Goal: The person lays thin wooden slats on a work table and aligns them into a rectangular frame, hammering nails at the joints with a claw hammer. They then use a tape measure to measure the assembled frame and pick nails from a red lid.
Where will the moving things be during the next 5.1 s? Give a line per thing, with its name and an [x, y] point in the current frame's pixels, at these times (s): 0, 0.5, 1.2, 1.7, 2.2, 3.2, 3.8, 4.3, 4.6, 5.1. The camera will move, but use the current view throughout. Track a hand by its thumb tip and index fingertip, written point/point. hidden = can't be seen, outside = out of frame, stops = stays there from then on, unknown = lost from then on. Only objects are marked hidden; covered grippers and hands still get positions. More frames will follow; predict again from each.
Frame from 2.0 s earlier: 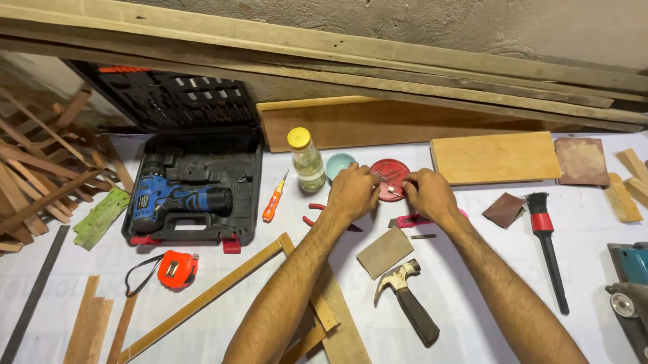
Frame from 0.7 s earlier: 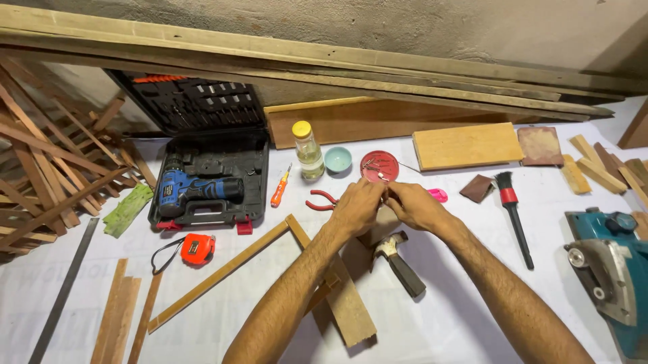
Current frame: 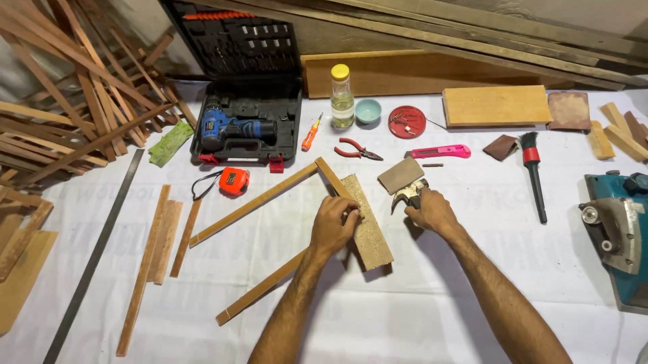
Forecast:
claw hammer with black handle: [413, 201] [387, 196] [377, 199] [378, 200] [378, 201] [374, 210] [378, 210] [392, 205] [396, 203] [382, 201]
U-shaped wooden slat frame: [283, 238] [281, 233] [275, 233] [276, 229] [277, 229] [281, 225] [282, 223] [285, 226] [284, 227] [279, 225]
left hand: [356, 211]/[355, 208] [355, 213]/[355, 211] [354, 212]/[355, 209] [358, 211]/[357, 206] [357, 212]/[358, 208] [359, 214]/[359, 211] [358, 214]/[358, 211] [357, 216]/[357, 209] [352, 231]/[350, 205] [350, 226]/[353, 210]
right hand: [409, 211]/[423, 202] [369, 212]/[377, 205] [364, 211]/[369, 203] [364, 213]/[369, 206] [364, 214]/[370, 206] [374, 222]/[377, 213] [376, 219]/[380, 208] [386, 213]/[394, 207] [389, 212]/[396, 207] [368, 216]/[378, 202]

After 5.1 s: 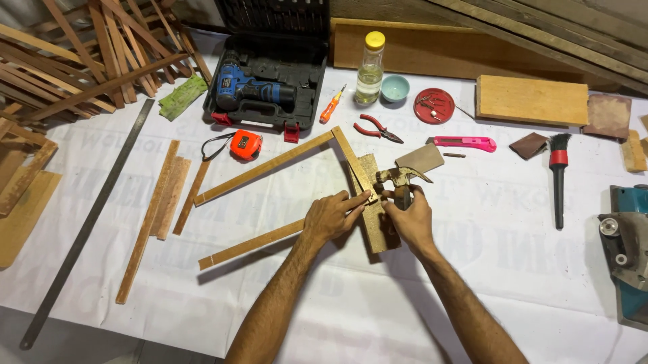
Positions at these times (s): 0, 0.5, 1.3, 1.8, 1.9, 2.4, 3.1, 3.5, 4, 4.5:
claw hammer with black handle: [402, 188] [392, 187] [405, 175] [403, 176] [404, 176] [401, 191] [403, 186] [417, 183] [405, 186] [408, 183]
U-shaped wooden slat frame: [286, 196] [285, 201] [290, 197] [291, 196] [291, 197] [292, 196] [291, 197] [296, 201] [297, 206] [299, 210]
left hand: [363, 209]/[368, 193] [363, 210]/[367, 193] [374, 197]/[379, 180] [376, 196]/[378, 182] [377, 196]/[378, 183] [376, 196]/[380, 182] stops
right hand: [385, 201]/[397, 188] [380, 198]/[390, 188] [388, 185]/[403, 176] [387, 186]/[403, 176] [388, 187]/[405, 177] [399, 203]/[401, 188] [399, 195]/[406, 183] [409, 192]/[417, 188] [398, 194]/[405, 183] [400, 193]/[408, 182]

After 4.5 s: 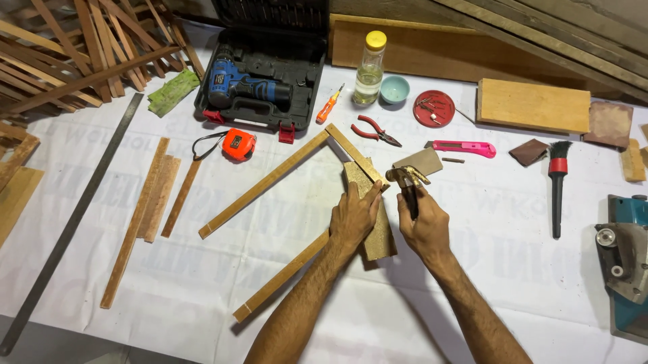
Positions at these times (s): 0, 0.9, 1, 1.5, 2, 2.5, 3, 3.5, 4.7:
claw hammer with black handle: [408, 188] [401, 191] [407, 190] [403, 192] [419, 187] [427, 198] stops
U-shaped wooden slat frame: [296, 212] [290, 211] [291, 212] [290, 211] [293, 208] [294, 203] [286, 204] [265, 181] [236, 154]
left hand: [380, 201]/[381, 183] [380, 199]/[381, 183] [380, 199]/[380, 182] [380, 201]/[381, 182] [379, 202]/[380, 185] [374, 208]/[371, 185] [355, 222]/[361, 188] [284, 185]/[283, 165] [193, 135]/[187, 115]
right hand: [400, 199]/[408, 188] [398, 202]/[404, 195] [399, 200]/[407, 193] [398, 201]/[405, 195] [410, 195]/[418, 192] [424, 207]/[437, 191] [378, 203]/[364, 174] [335, 174]/[325, 160] [330, 136]/[329, 133]

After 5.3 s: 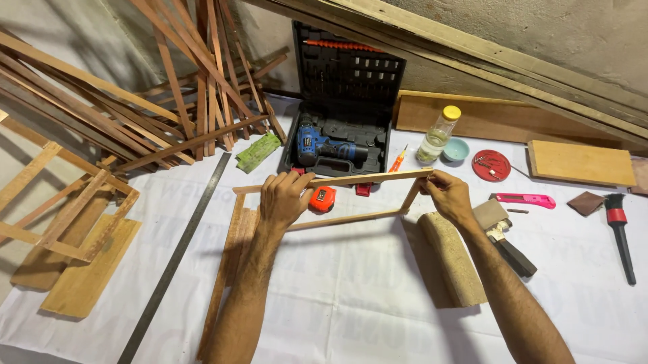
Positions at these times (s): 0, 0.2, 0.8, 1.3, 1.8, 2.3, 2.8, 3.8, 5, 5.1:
U-shaped wooden slat frame: [344, 199] [351, 193] [365, 194] [329, 225] [307, 245] [262, 239] [289, 212] [369, 246] [367, 255] [375, 254]
left hand: [311, 189]/[311, 176] [321, 190]/[319, 179] [328, 173]/[323, 163] [313, 187]/[305, 190] [268, 223]/[261, 211] [219, 242]/[204, 228] [248, 199]/[226, 178] [418, 223]/[421, 201] [431, 294]/[434, 281] [443, 292]/[442, 273]
right hand: [425, 181]/[420, 175] [441, 176]/[437, 168] [466, 191]/[459, 185] [386, 241]/[387, 234] [331, 249]/[329, 237] [277, 220]/[286, 215] [327, 208]/[324, 208] [458, 245]/[462, 250] [449, 222]/[446, 214] [457, 221]/[455, 211]

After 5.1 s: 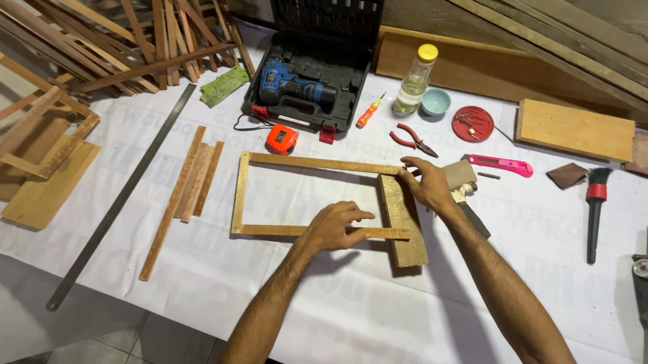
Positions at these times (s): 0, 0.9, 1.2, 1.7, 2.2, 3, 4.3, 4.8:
U-shaped wooden slat frame: [316, 197] [311, 201] [311, 201] [311, 201] [311, 201] [311, 201] [313, 216] [315, 226]
short wooden slat: [197, 183] [197, 183] [197, 183] [197, 183] [192, 190] [203, 176] [409, 214] [406, 212]
left hand: [366, 237]/[370, 220] [458, 182]/[462, 176] [438, 163]/[439, 157] [299, 140]/[300, 134] [188, 157]/[187, 147] [196, 147]/[195, 134] [392, 178]/[394, 166] [393, 174]/[397, 162]
right hand: [399, 172]/[401, 162] [495, 182]/[493, 174] [466, 161]/[465, 156] [321, 145]/[319, 137] [203, 171]/[205, 143] [202, 160]/[202, 127] [409, 202]/[411, 194] [409, 197]/[411, 189]

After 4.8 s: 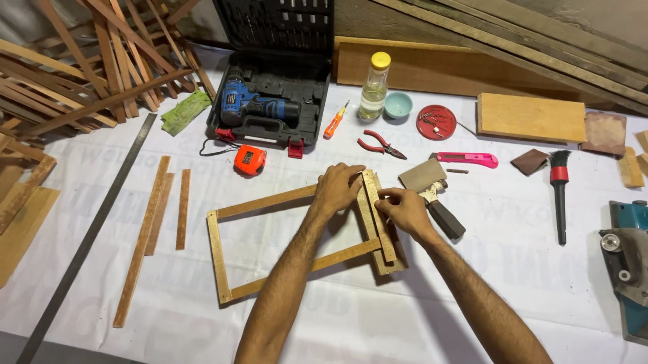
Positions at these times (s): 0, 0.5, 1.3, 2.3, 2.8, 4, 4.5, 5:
U-shaped wooden slat frame: [292, 241] [290, 244] [289, 247] [276, 253] [276, 252] [276, 225] stops
short wooden slat: [379, 216] [382, 218] [383, 226] [366, 228] [366, 227] [358, 232] stops
left hand: [360, 181]/[363, 169] [369, 178]/[367, 172] [365, 182]/[363, 178] [348, 185]/[347, 182] [348, 186]/[348, 184] [430, 116]/[427, 113] [429, 119]/[432, 106] [448, 130]/[454, 124]
right hand: [378, 203]/[380, 194] [370, 209]/[375, 202] [370, 193]/[376, 183] [353, 193]/[357, 187] [353, 196]/[359, 190] [440, 113]/[441, 111] [436, 115]/[442, 110] [456, 130]/[458, 131]

